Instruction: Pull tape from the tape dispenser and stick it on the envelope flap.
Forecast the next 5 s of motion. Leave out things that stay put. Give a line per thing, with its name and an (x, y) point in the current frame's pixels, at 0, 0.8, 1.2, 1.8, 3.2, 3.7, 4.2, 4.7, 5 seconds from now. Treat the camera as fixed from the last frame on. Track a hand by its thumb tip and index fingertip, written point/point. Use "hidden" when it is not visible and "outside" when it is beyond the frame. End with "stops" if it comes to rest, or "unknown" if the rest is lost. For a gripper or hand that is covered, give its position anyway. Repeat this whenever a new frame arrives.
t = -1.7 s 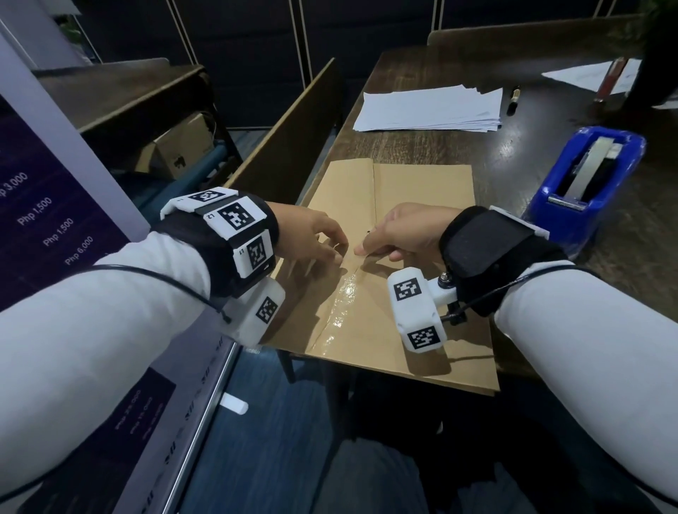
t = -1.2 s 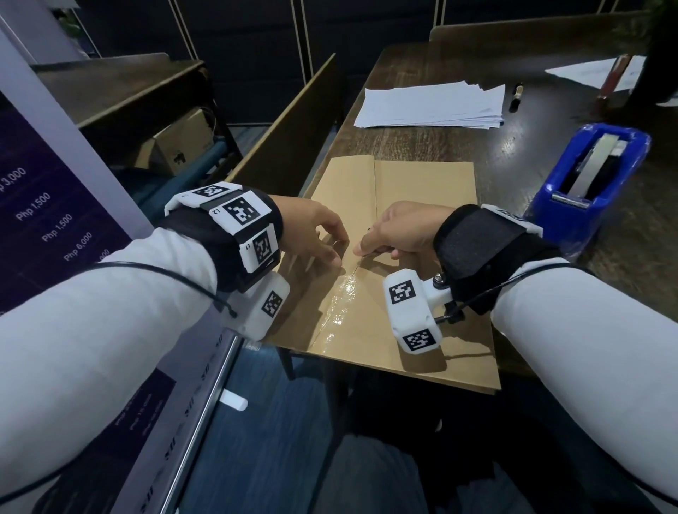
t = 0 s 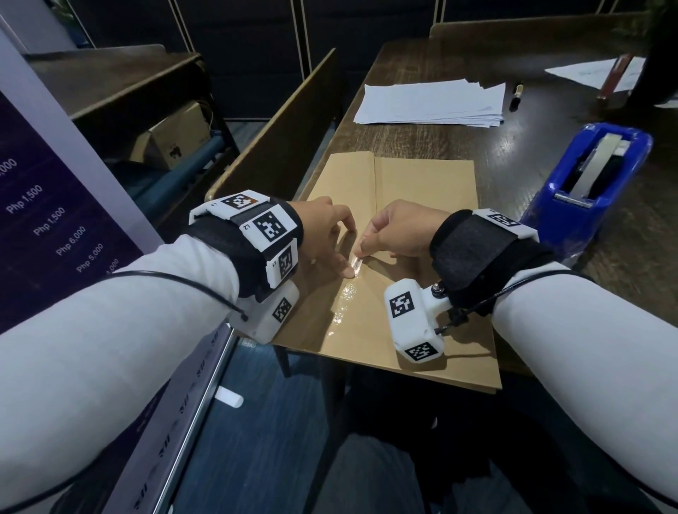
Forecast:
left hand: (355, 276)/(354, 228) (355, 277)/(353, 229) (355, 276)/(354, 230) (339, 282)/(352, 272) (357, 290)/(354, 268) (345, 294)/(355, 277) (351, 295)/(360, 270) (350, 291)/(354, 282) (343, 274)/(337, 278)
right hand: (355, 250)/(361, 255) (354, 252)/(362, 253) (352, 256)/(376, 240) (372, 263)/(355, 247) (385, 279)/(364, 260) (389, 282)/(367, 258) (400, 287)/(370, 264) (380, 265)/(374, 259) (383, 267)/(376, 276)

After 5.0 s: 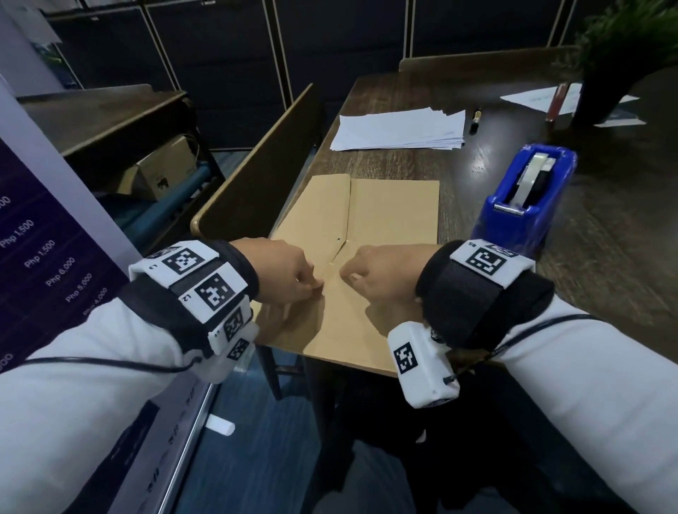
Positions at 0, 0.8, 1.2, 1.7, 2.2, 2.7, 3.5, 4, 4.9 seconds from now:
strip of clear tape: hidden hidden hidden hidden (531, 180) (521, 202) (509, 216) (508, 216) (411, 190)
left hand: (320, 286)/(316, 291) (464, 166)/(460, 178) (507, 178)/(504, 213) (526, 183)/(529, 206) (530, 170)/(527, 186) (511, 201)/(510, 213) (505, 222)/(496, 238) (502, 223)/(491, 235) (403, 186)/(415, 206)
right hand: (355, 277)/(351, 287) (514, 129)/(496, 129) (518, 134)/(540, 170) (521, 132)/(532, 166) (519, 131)/(530, 166) (517, 132)/(531, 168) (512, 136)/(532, 168) (512, 134)/(531, 168) (479, 131)/(472, 135)

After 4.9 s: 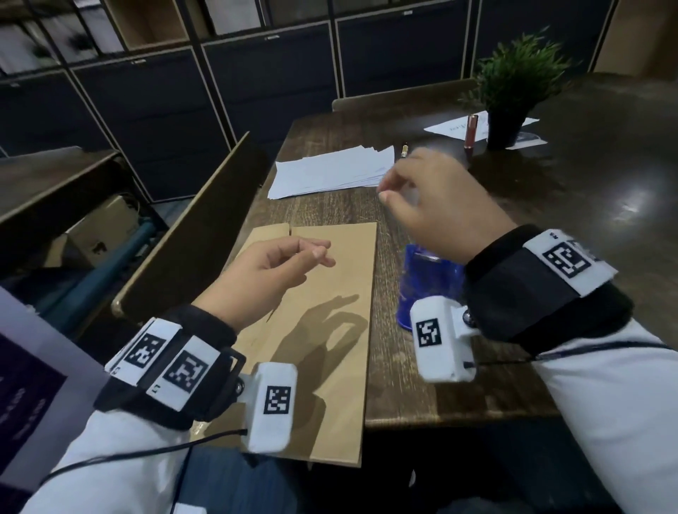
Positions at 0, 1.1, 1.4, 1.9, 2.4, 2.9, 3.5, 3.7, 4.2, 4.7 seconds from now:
brown paper envelope: (286, 339) (286, 339) (286, 339) (282, 339) (276, 362) (274, 365) stops
strip of clear tape: (328, 251) (242, 255) (256, 250) (282, 267) (268, 305) (262, 326) (261, 331) stops
left hand: (319, 249)/(335, 266) (233, 247)/(264, 263) (234, 268)/(247, 276) (246, 323)/(249, 314) (231, 331)/(244, 320) (242, 333)/(253, 312) (242, 331)/(253, 313) (245, 331)/(252, 313) (253, 333)/(253, 318) (263, 338)/(251, 326)
right hand: (384, 186)/(380, 189) (241, 250)/(251, 255) (258, 238)/(261, 245) (284, 253)/(285, 258) (268, 294)/(265, 299) (270, 315)/(265, 321) (260, 318)/(260, 323) (263, 319)/(260, 324) stops

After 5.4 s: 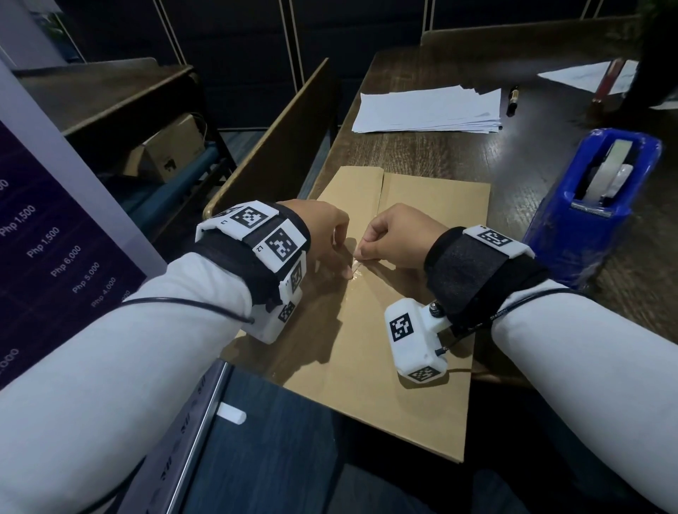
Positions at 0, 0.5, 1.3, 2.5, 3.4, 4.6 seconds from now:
left hand: (353, 275)/(340, 244) (351, 273)/(339, 244) (348, 278)/(339, 249) (343, 282)/(355, 281) (350, 283)/(345, 285) (339, 270)/(360, 272)
right hand: (355, 252)/(360, 255) (355, 254)/(359, 255) (382, 240)/(368, 239) (399, 292)/(371, 256) (392, 271)/(367, 258) (399, 263)/(385, 261)

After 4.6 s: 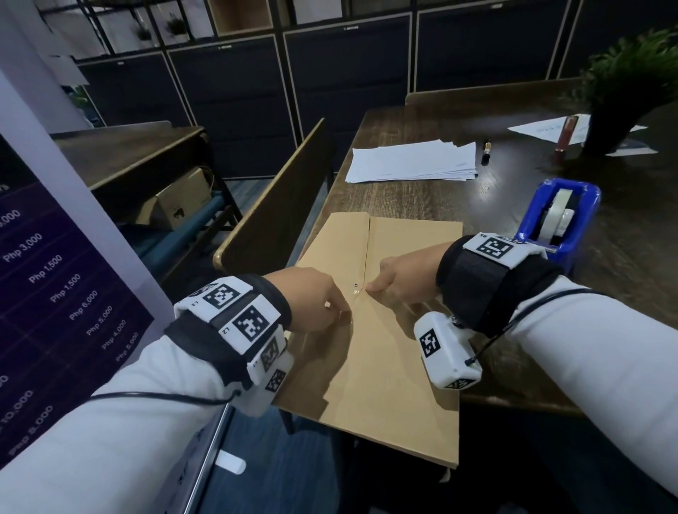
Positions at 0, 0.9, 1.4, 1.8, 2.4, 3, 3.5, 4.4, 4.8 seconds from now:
left hand: (334, 305)/(354, 307) (343, 325)/(349, 308) (332, 325)/(339, 317) (330, 314)/(336, 316) (439, 221)/(449, 225) (539, 212)/(540, 245) (556, 227)/(561, 244) (542, 243)/(551, 248) (538, 256)/(553, 269)
right hand: (387, 298)/(376, 296) (377, 303)/(371, 292) (384, 309)/(373, 292) (370, 302)/(368, 291) (482, 203)/(484, 205) (548, 172)/(582, 222) (536, 177)/(579, 219) (522, 182)/(576, 220) (521, 181)/(569, 216)

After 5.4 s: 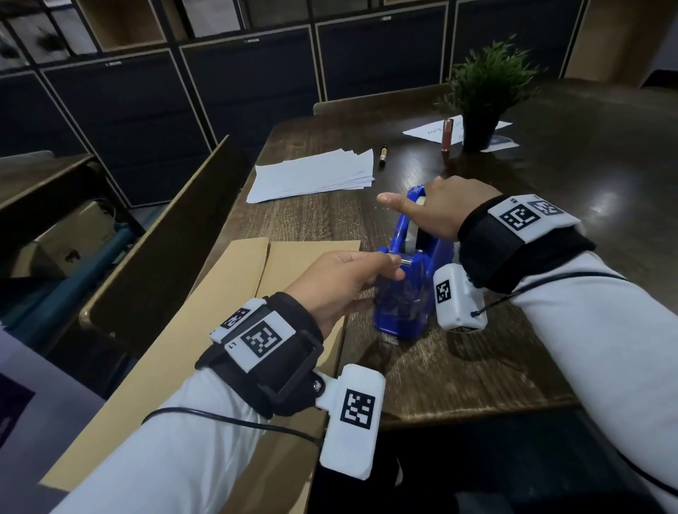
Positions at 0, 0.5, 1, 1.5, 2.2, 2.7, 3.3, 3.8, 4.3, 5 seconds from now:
brown paper envelope: (203, 348) (203, 348) (203, 348) (203, 348) (203, 348) (203, 348) (203, 348) (203, 348) (238, 377) (224, 398)
strip of clear tape: (402, 264) (398, 268) (392, 271) (324, 253) (245, 249) (239, 250) (236, 266) (207, 255) (242, 281) (236, 328)
left hand: (399, 260)/(405, 276) (396, 274)/(399, 284) (391, 279)/(379, 302) (319, 246)/(329, 274) (230, 273)/(262, 277) (217, 280)/(246, 277) (219, 283)/(240, 275) (211, 274)/(230, 264) (212, 327)/(236, 309) (211, 345)/(231, 324)
right hand: (378, 197)/(435, 221) (378, 199)/(435, 219) (378, 199)/(434, 220) (372, 174)/(397, 174) (248, 242)/(251, 248) (239, 233)/(240, 237) (229, 254)/(229, 262) (207, 242)/(208, 253) (242, 270)/(251, 279) (232, 318)/(241, 324)

